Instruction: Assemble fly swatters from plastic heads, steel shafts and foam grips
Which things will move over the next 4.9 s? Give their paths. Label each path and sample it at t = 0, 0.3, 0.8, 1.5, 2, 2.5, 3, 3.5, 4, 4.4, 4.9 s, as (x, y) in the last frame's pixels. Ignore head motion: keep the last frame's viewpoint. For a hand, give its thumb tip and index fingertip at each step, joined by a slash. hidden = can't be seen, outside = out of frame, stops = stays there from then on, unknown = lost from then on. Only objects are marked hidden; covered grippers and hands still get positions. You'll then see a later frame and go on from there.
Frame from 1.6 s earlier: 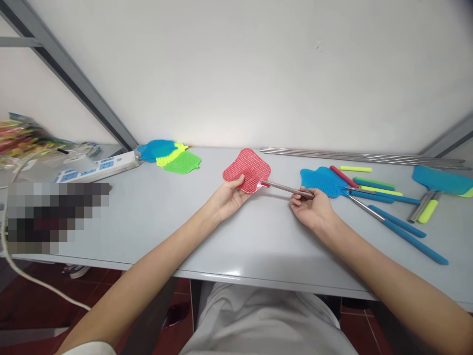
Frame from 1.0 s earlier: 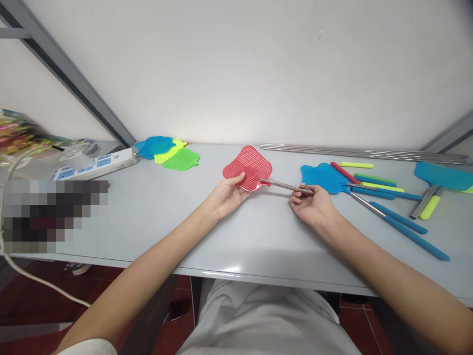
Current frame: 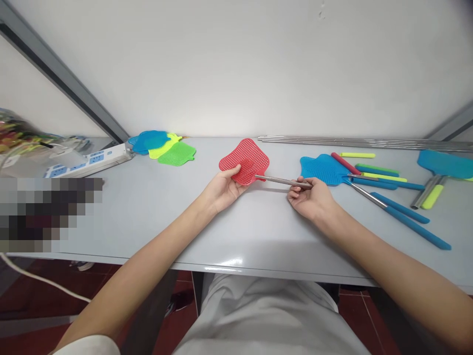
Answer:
red plastic swatter head: (245, 161) (245, 162) (248, 168) (248, 169) (248, 172) (248, 175) (254, 175) (256, 175) (257, 176) (258, 178) (261, 181)
steel telescopic shaft: (285, 181) (283, 182) (279, 184) (279, 184) (279, 184) (277, 187) (272, 192) (270, 196) stops
left hand: (242, 168)/(247, 162) (242, 168)/(247, 161) (246, 171)/(250, 166) (246, 170)/(251, 166) (246, 173)/(250, 170) (245, 174)/(248, 172) (246, 175)/(250, 174) (248, 174)/(252, 173) (248, 174)/(254, 174) (251, 175)/(257, 175) (256, 176)/(264, 180)
right hand: (303, 182)/(302, 179) (302, 182)/(302, 179) (299, 183)/(299, 180) (299, 183)/(299, 180) (299, 184)/(298, 180) (297, 184)/(296, 181) (291, 187)/(291, 185) (288, 190)/(289, 186) stops

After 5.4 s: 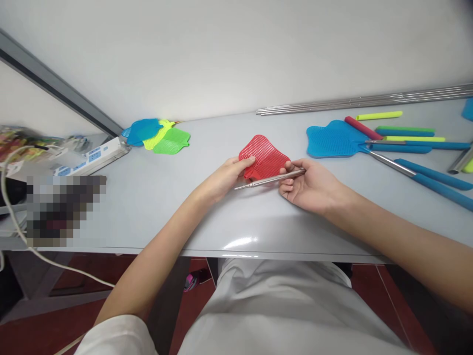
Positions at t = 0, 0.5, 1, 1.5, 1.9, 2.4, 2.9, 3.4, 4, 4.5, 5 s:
red plastic swatter head: (263, 159) (265, 158) (264, 158) (274, 152) (267, 155) (257, 151) (231, 149) (226, 145) (228, 143) (225, 139) (227, 138)
steel telescopic shaft: (271, 179) (271, 179) (271, 177) (263, 174) (274, 161) (300, 145) (293, 154) (294, 149) stops
left hand: (258, 158)/(262, 168) (260, 159)/(269, 165) (259, 158)/(264, 166) (265, 161)/(270, 174) (259, 158)/(262, 166) (249, 160)/(247, 153) (239, 154)/(244, 148) (240, 146)/(251, 151) (242, 146)/(254, 153) (245, 147)/(263, 156) (247, 150)/(264, 158)
right hand: (289, 167)/(289, 164) (290, 164)/(290, 163) (290, 165)/(290, 163) (286, 162)/(283, 161) (298, 152)/(296, 148) (327, 139)/(326, 134) (316, 139)/(316, 136) (320, 143)/(320, 138) (322, 143)/(323, 138) (322, 143)/(327, 138) (320, 147)/(327, 144)

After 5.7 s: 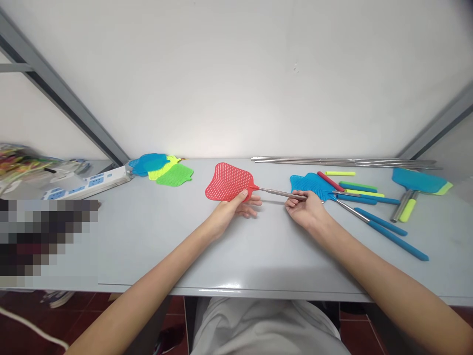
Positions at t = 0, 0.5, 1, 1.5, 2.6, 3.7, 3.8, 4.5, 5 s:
red plastic swatter head: (230, 183) (236, 181) (238, 203) (244, 206) (248, 214) stops
steel telescopic shaft: (284, 193) (291, 188) (294, 194) (300, 196) (303, 202) (308, 199) stops
left hand: (247, 191)/(259, 198) (229, 178)/(244, 181) (236, 188)/(245, 190) (229, 181)/(238, 189) (251, 196)/(252, 200) (254, 198)/(255, 203) (254, 197)/(255, 202) stops
right hand: (299, 196)/(302, 193) (309, 188)/(314, 189) (315, 180)/(320, 190) (325, 179)/(328, 192) (319, 186)/(322, 199) (319, 184)/(326, 195) (320, 182)/(327, 193) (318, 182)/(328, 192) (316, 184)/(327, 193)

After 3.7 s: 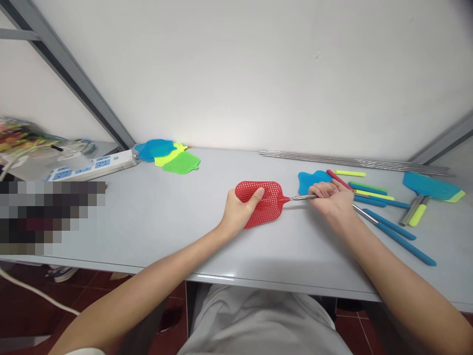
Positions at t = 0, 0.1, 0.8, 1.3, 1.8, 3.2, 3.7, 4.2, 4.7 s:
left hand: (264, 190)/(263, 196) (264, 189)/(264, 194) (263, 188)/(265, 192) (262, 187)/(265, 191) (262, 185)/(263, 190) (260, 182)/(260, 186) stops
right hand: (329, 181)/(335, 193) (331, 179)/(337, 191) (328, 179)/(337, 191) (326, 181)/(336, 191) (323, 183)/(333, 191) (320, 186)/(330, 192) stops

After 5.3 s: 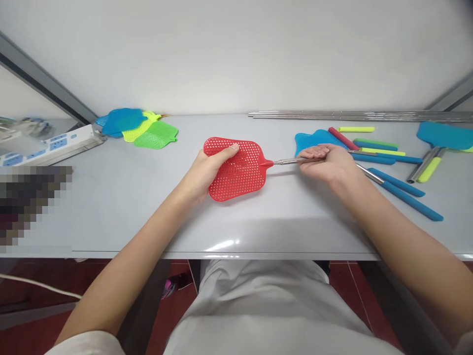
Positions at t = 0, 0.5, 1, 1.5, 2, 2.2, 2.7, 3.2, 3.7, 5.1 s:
red plastic swatter head: (236, 169) (235, 168) (234, 167) (234, 166) (234, 166) (234, 167) (237, 172) (238, 175) (239, 178) (240, 174)
left hand: (240, 146)/(245, 149) (239, 144)/(243, 150) (239, 143)/(244, 150) (240, 143)/(243, 150) (240, 145)/(242, 150) (241, 145)/(243, 151) (245, 154)/(244, 157) (245, 158)/(247, 161) (247, 161)/(248, 163) (245, 154)/(252, 159)
right hand: (316, 148)/(328, 154) (316, 149)/(329, 153) (316, 148)/(329, 153) (316, 149)/(329, 153) (316, 149)/(329, 153) (317, 149)/(329, 153) (318, 152)/(324, 163) (321, 151)/(324, 164) (321, 151)/(325, 164) (330, 139)/(338, 152)

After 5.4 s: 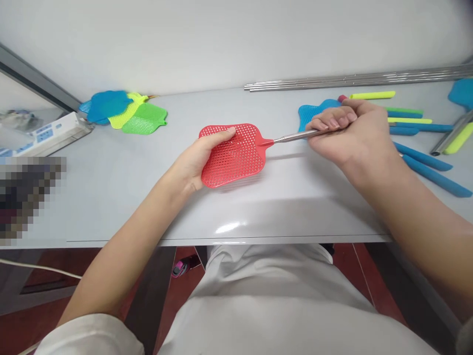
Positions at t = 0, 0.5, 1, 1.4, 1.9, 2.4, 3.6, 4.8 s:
steel telescopic shaft: (312, 133) (313, 132) (313, 131) (312, 132) (312, 131) (312, 130) (317, 129) (339, 131)
left hand: (237, 130)/(246, 135) (238, 131)/(249, 135) (236, 130)/(248, 135) (233, 128)/(242, 133) (232, 128)/(239, 132) (230, 126)/(238, 130) (229, 127)/(237, 129) (242, 142)/(249, 146)
right hand: (343, 106)/(354, 120) (346, 103)/(357, 118) (343, 104)/(355, 118) (341, 105)/(355, 116) (339, 106)/(354, 117) (338, 107)/(354, 117) (348, 101)/(361, 114) (383, 73)/(365, 126)

